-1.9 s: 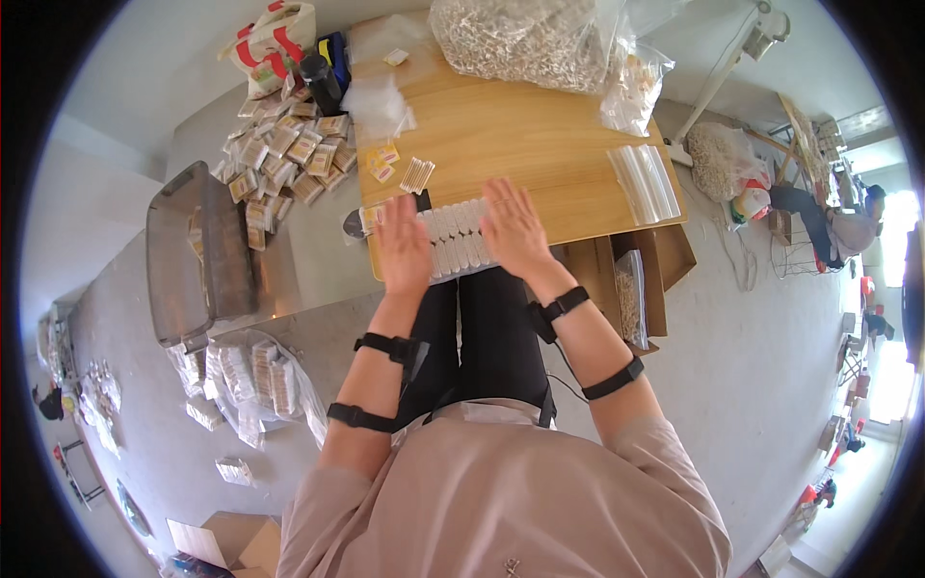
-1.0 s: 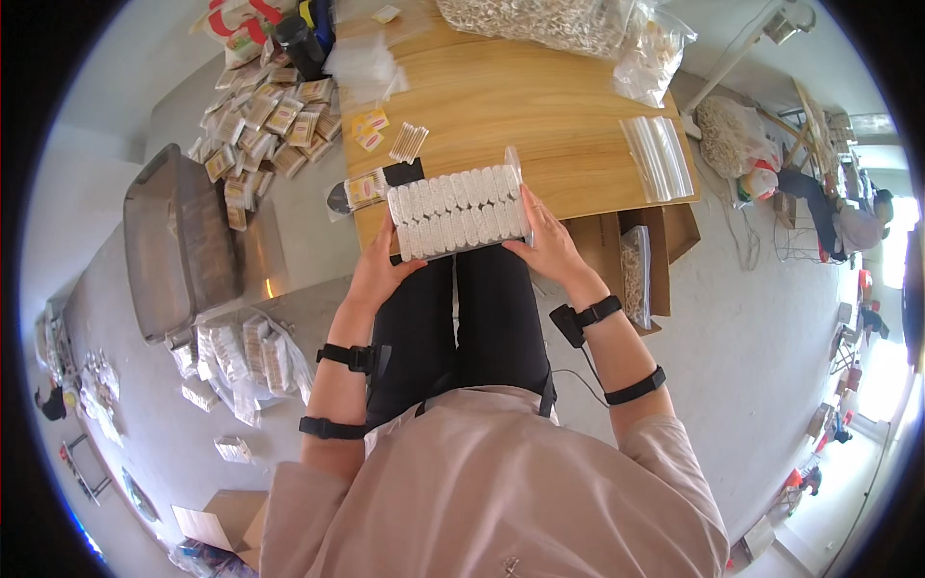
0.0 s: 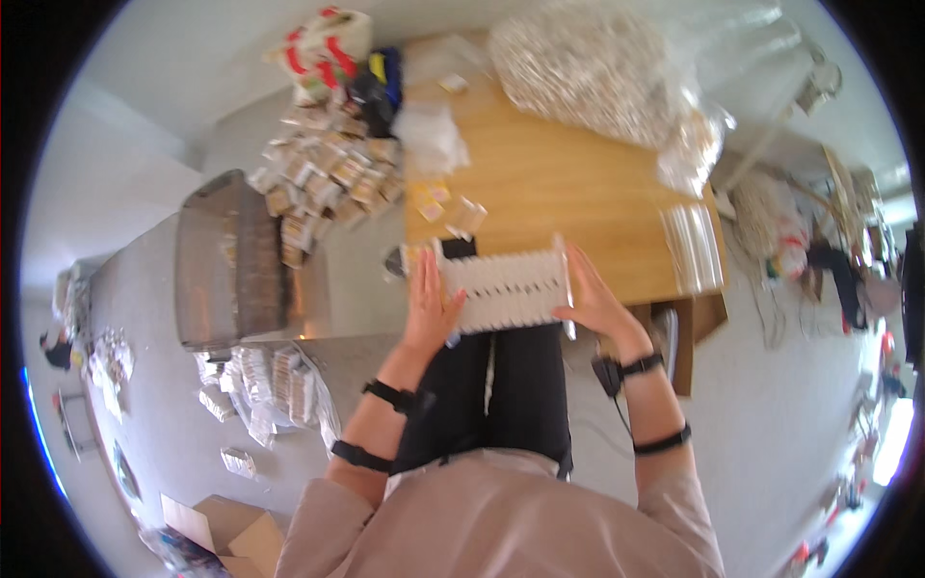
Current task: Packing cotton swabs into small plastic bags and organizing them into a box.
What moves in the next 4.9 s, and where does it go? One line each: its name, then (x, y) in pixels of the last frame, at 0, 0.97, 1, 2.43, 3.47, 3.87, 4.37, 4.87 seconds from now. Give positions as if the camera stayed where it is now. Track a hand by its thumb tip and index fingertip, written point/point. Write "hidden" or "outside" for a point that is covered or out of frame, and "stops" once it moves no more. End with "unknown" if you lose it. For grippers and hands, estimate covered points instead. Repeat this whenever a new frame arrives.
large clear pack of cotton swab packets: (503, 290) (384, 253) (376, 248) (252, 139) (252, 109) stops
empty clear plastic bag: hidden hidden hidden hidden hidden hidden (450, 66) (452, 41)
left hand: (464, 293)/(436, 255) (371, 310)/(365, 262) (358, 294)/(356, 259) (263, 167)/(257, 166) (303, 138)/(303, 135) (446, 145)/(444, 137) (450, 79)/(436, 78) (453, 47)/(441, 34)
right hand: (558, 310)/(568, 251) (449, 296)/(473, 247) (433, 298)/(459, 246) (530, 279)/(529, 263) (519, 261)/(516, 251) (524, 240)/(523, 228) (510, 249)/(509, 237) (510, 244)/(507, 237)

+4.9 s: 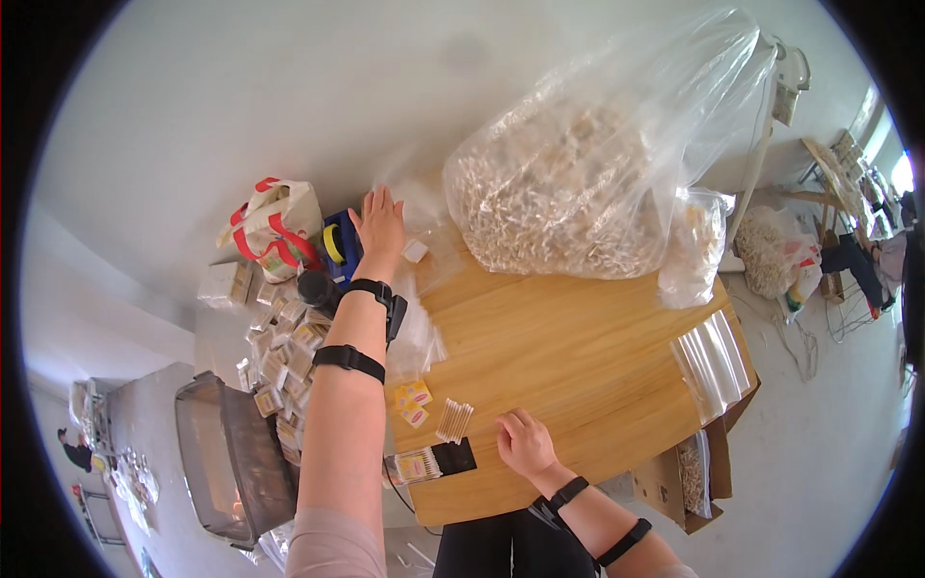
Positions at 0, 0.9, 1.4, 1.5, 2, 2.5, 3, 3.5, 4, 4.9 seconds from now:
empty clear plastic bag: (397, 195) (521, 544) outside outside outside outside outside outside outside (284, 416)
left hand: (399, 204)/(384, 188) (469, 556)/(497, 546) outside/(501, 563) outside/(505, 574) outside outside outside outside (460, 572)/(449, 543) (350, 434)/(313, 422)
right hand: (505, 429)/(500, 423) (589, 468)/(585, 446) outside outside outside outside outside (565, 561)/(568, 552) outside (472, 415)/(460, 382)

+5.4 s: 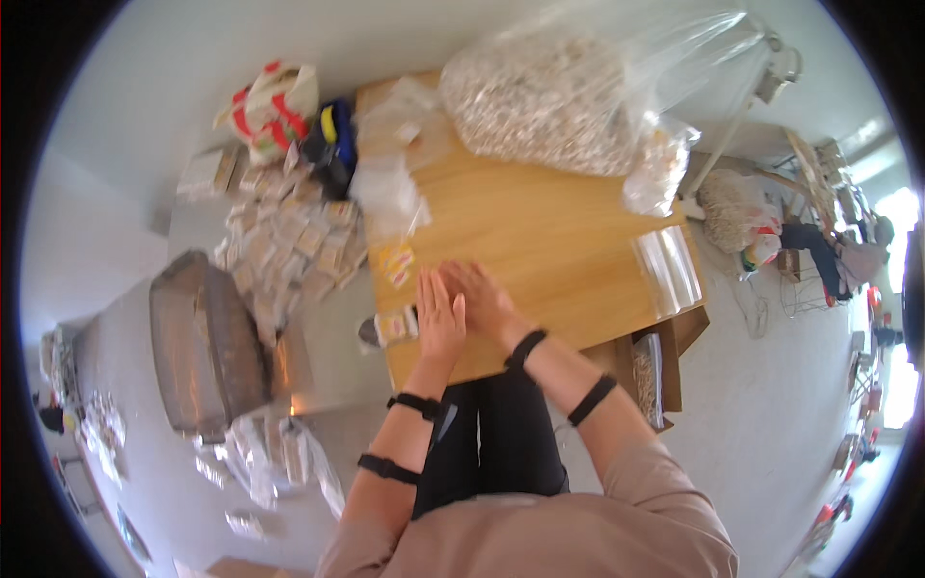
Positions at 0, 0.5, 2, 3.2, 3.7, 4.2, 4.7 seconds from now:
small bunch of cotton swabs: hidden hidden (635, 121) (474, 242) stops
right hand: (454, 308)/(441, 276) (615, 121)/(629, 106) (653, 123)/(654, 120) (496, 279)/(496, 277) (477, 287)/(481, 283) (483, 286)/(485, 285) (476, 286)/(475, 283)

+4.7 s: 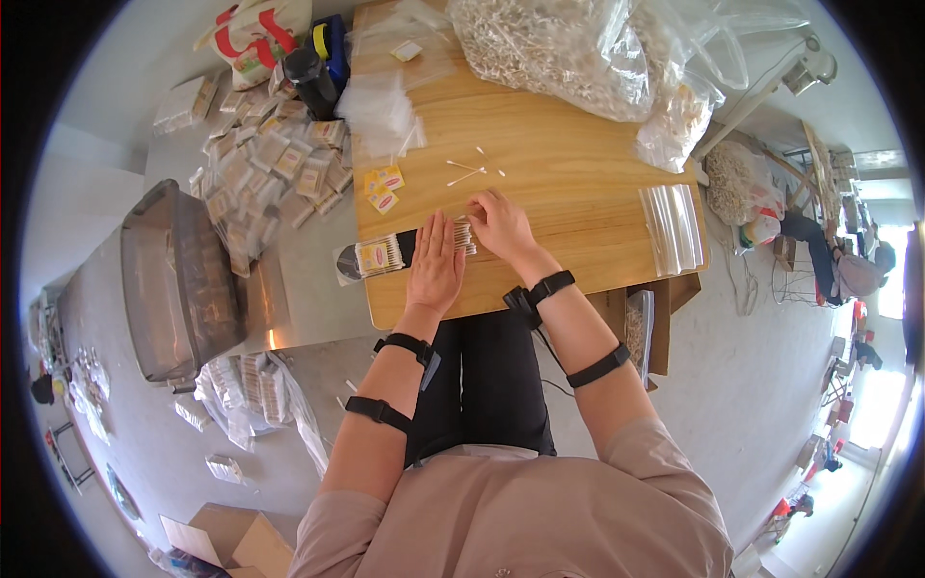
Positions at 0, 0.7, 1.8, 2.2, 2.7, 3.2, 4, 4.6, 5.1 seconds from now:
small bunch of cotton swabs: (474, 169) (474, 169) (456, 196) (456, 215) hidden hidden hidden hidden hidden
right hand: (472, 216)/(472, 214) (474, 207)/(474, 204) (464, 203)/(469, 202) (461, 209)/(460, 209) (472, 241)/(473, 208) (464, 251)/(466, 216) (475, 250)/(485, 215) (483, 246)/(480, 221) (491, 256)/(480, 256)

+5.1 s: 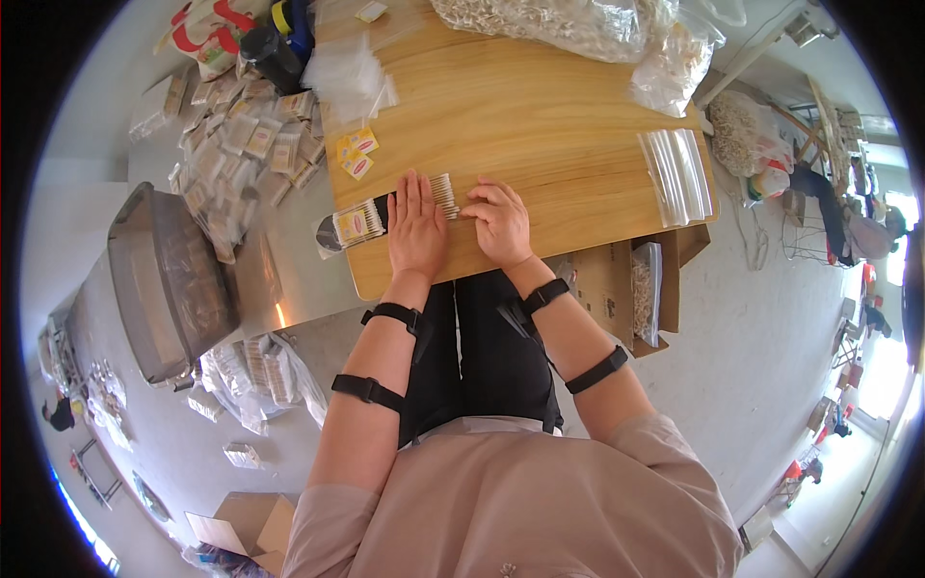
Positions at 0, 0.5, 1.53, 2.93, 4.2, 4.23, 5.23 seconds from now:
right hand: (479, 213)/(467, 213) (477, 212)/(466, 211) (472, 209)/(460, 199) (470, 208)/(456, 188) (453, 177)/(451, 177) (458, 177)/(455, 176) (651, 242)/(651, 239)

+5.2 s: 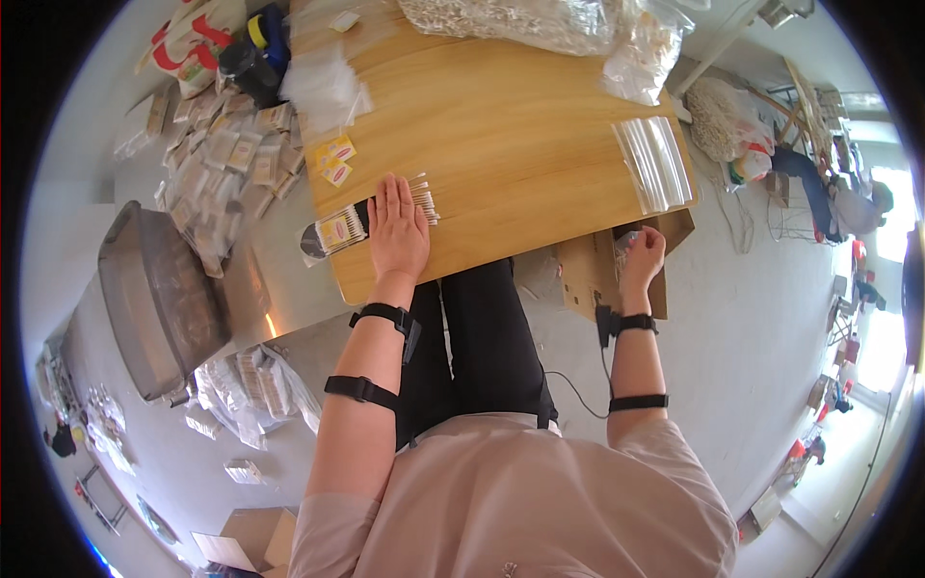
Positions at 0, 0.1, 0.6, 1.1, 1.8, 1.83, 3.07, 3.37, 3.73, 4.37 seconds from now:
single cotton swab: hidden hidden (429, 202) (546, 218) hidden hidden hidden hidden hidden hidden
right hand: (634, 231)/(635, 228) (596, 219)/(596, 216) (440, 203)/(438, 201) (560, 231)/(560, 230) (539, 231)/(545, 210) (514, 234)/(520, 207) (458, 210)/(446, 209) (458, 206)/(445, 205) (458, 206)/(442, 201) (451, 203)/(441, 198)

